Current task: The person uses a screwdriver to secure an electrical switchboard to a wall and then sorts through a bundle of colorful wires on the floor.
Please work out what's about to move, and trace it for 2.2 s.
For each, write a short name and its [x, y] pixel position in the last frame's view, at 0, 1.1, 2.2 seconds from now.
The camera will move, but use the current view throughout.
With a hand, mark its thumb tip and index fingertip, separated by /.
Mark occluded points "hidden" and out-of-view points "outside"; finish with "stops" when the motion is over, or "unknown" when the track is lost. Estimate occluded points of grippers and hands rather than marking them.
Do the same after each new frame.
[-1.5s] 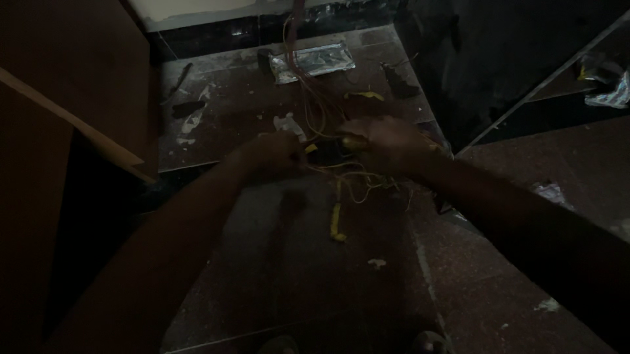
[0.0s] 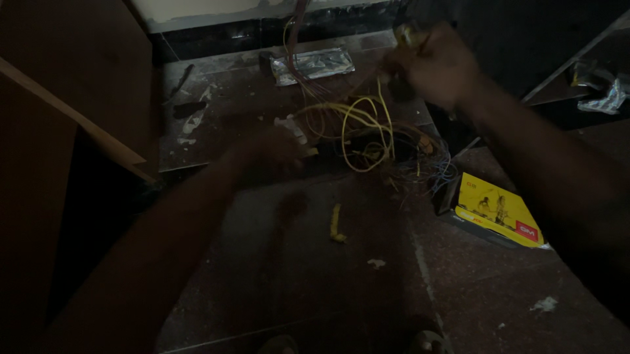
bundle of colorful wires: [366, 136] [354, 133] [353, 152]
yellow-handled screwdriver: [409, 39] [444, 21] [370, 87]
left hand: [313, 153]/[302, 156] [268, 183]/[272, 173] [306, 126]/[320, 118]
right hand: [387, 56]/[388, 78] [412, 17]/[405, 30] [354, 105]/[366, 123]

